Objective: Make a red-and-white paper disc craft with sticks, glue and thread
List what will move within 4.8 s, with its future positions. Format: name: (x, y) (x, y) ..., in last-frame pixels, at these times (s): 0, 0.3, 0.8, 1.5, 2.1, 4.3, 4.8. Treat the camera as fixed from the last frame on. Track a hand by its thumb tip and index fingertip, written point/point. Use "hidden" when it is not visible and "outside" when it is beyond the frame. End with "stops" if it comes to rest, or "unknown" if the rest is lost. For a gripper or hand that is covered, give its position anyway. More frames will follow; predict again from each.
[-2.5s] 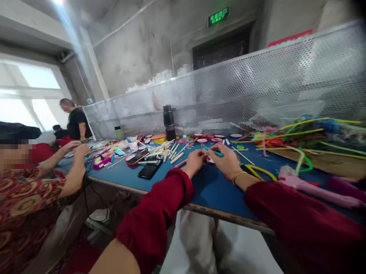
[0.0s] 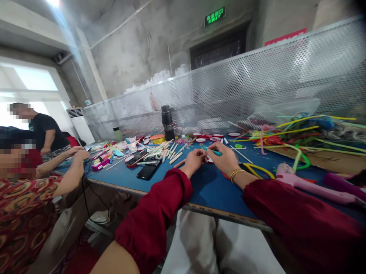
short teal marker: (217, 152) (217, 152) (217, 152) (222, 149) (217, 151) (240, 130) (229, 134)
right hand: (208, 151)/(209, 151) (209, 150)/(210, 152) (209, 150)/(210, 150) (214, 144)/(212, 144) (209, 148)/(209, 151) (235, 135)/(234, 135) (228, 135)/(233, 139)

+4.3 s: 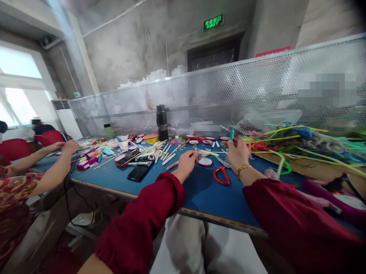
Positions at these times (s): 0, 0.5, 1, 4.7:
short teal marker: (232, 135) (221, 136) (212, 144) (210, 142)
flat wooden craft stick: (196, 152) (200, 154) (209, 160) (204, 153)
left hand: (198, 153)/(199, 158) (202, 158)/(203, 164) (210, 163)/(213, 168) (207, 153)/(209, 162)
right hand: (227, 139)/(226, 139) (220, 138)/(224, 143) (212, 144)/(215, 146) unknown

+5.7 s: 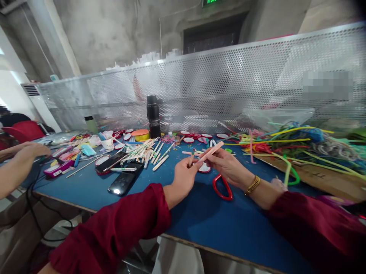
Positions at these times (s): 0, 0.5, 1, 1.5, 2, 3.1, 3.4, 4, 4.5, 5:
flat wooden craft stick: (191, 160) (189, 156) (193, 156) (189, 154) (195, 159) (203, 162) stops
pink pen: (209, 154) (253, 134) (216, 155) (226, 144) (226, 141) (225, 182) stops
left hand: (203, 161)/(201, 164) (199, 155)/(197, 160) (204, 156)/(200, 165) (199, 153)/(197, 160) (201, 159)/(203, 163) (212, 166)/(211, 176) stops
right hand: (205, 155)/(205, 155) (243, 128)/(246, 132) (202, 161)/(207, 150) (211, 150)/(216, 140) (218, 140)/(219, 140) (217, 176)/(218, 177) stops

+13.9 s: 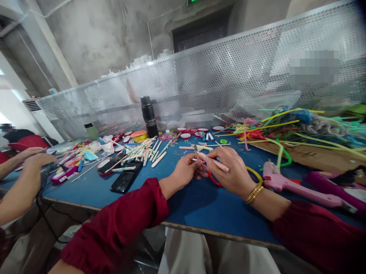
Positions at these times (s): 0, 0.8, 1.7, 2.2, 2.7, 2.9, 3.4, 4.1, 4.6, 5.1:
pink pen: (215, 162) (214, 162) (216, 161) (216, 162) (214, 162) (212, 162) (215, 150) (213, 160) (213, 162) (210, 161)
left hand: (206, 160)/(204, 161) (206, 160)/(204, 162) (205, 160)/(204, 160) (202, 161)/(204, 160) (202, 158)/(202, 160) (200, 158)/(199, 158) (194, 152)/(197, 153) (199, 157)/(197, 161) (198, 154)/(196, 160) (198, 154)/(197, 159)
right hand: (207, 158)/(210, 162) (207, 158)/(209, 162) (209, 156)/(211, 160) (208, 156)/(211, 161) (206, 160)/(202, 158) (205, 160)/(206, 160) (209, 148)/(207, 145) (206, 156)/(204, 156) (204, 157)/(203, 159) (203, 157)/(203, 159)

